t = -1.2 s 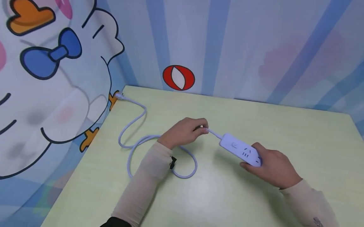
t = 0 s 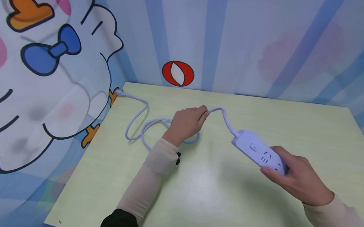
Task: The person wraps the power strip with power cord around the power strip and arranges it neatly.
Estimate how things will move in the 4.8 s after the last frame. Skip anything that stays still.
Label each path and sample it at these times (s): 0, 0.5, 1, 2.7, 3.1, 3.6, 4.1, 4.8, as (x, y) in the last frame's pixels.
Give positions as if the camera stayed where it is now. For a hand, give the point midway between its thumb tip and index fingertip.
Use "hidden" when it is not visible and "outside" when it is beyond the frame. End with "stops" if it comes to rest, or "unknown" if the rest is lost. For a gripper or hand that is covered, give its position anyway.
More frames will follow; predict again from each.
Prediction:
white power strip with cord: (259, 152) (242, 146) (245, 148) (263, 142) (251, 137) (231, 143) (226, 159) (228, 163)
left hand: (203, 117) (220, 135) (225, 141) (192, 134) (190, 138) (208, 137) (213, 132) (218, 132)
right hand: (255, 157) (237, 149) (232, 138) (251, 128) (243, 134) (231, 144) (228, 157) (231, 157)

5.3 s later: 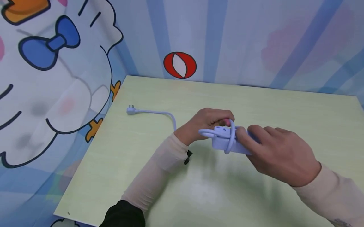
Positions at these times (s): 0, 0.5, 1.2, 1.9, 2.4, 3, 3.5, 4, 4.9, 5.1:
white power strip with cord: (235, 141) (245, 132) (246, 114) (238, 109) (227, 126) (226, 151) (226, 154) (233, 148) (247, 115) (249, 115)
left hand: (227, 124) (230, 128) (225, 126) (217, 130) (216, 130) (221, 135) (223, 131) (230, 131) (230, 126) (232, 126)
right hand: (243, 136) (245, 128) (242, 116) (241, 112) (230, 124) (231, 147) (233, 145) (241, 142) (242, 120) (241, 119)

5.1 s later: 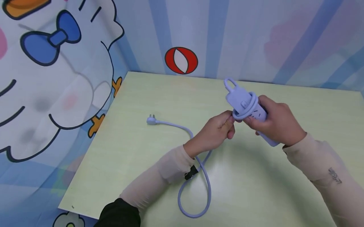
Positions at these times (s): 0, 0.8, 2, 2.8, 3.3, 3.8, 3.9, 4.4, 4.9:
white power strip with cord: (251, 111) (258, 108) (231, 147) (239, 146) (245, 133) (249, 124) (249, 122) (247, 118) (243, 115)
left hand: (234, 122) (222, 133) (221, 127) (233, 131) (230, 132) (234, 133) (237, 134) (239, 142) (241, 126)
right hand: (243, 115) (254, 113) (232, 147) (245, 146) (249, 135) (250, 127) (246, 125) (244, 123) (242, 120)

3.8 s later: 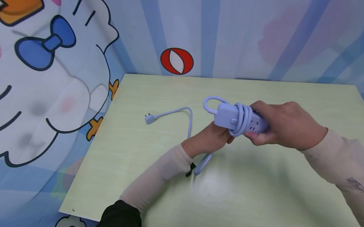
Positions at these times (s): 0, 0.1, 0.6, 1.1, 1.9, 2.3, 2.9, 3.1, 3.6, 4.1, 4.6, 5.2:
white power strip with cord: (245, 120) (244, 118) (242, 114) (238, 111) (236, 114) (240, 119) (250, 109) (270, 101) (300, 103) (270, 111) (259, 113) (249, 113)
left hand: (231, 130) (233, 131) (236, 139) (237, 123) (227, 121) (227, 122) (223, 130) (216, 135) (184, 117) (246, 121) (226, 125) (223, 126)
right hand: (245, 123) (241, 122) (239, 119) (237, 116) (232, 118) (232, 125) (245, 107) (262, 98) (289, 101) (263, 109) (254, 116) (250, 123)

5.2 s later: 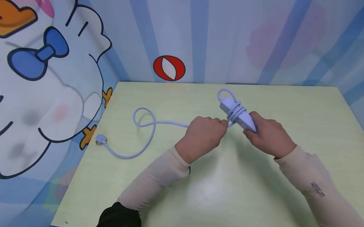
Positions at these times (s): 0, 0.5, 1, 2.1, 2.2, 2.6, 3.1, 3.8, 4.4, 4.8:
white power strip with cord: (239, 115) (237, 136) (232, 158) (232, 136) (236, 127) (237, 111) (235, 104) (226, 116) (225, 138) (222, 151)
left hand: (215, 128) (222, 134) (225, 137) unknown
right hand: (241, 124) (243, 144) (242, 161) (236, 143) (238, 136) (239, 119) (237, 110) (231, 122) (231, 143) (230, 154)

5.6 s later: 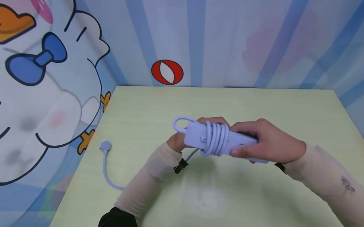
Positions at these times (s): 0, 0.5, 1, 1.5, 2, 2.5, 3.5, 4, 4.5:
white power strip with cord: (225, 143) (226, 119) (226, 117) (234, 111) (225, 120) (223, 145) (221, 166) (218, 151) (225, 107)
right hand: (225, 145) (225, 125) (226, 120) (232, 116) (227, 126) (226, 148) (228, 167) (224, 152) (228, 115)

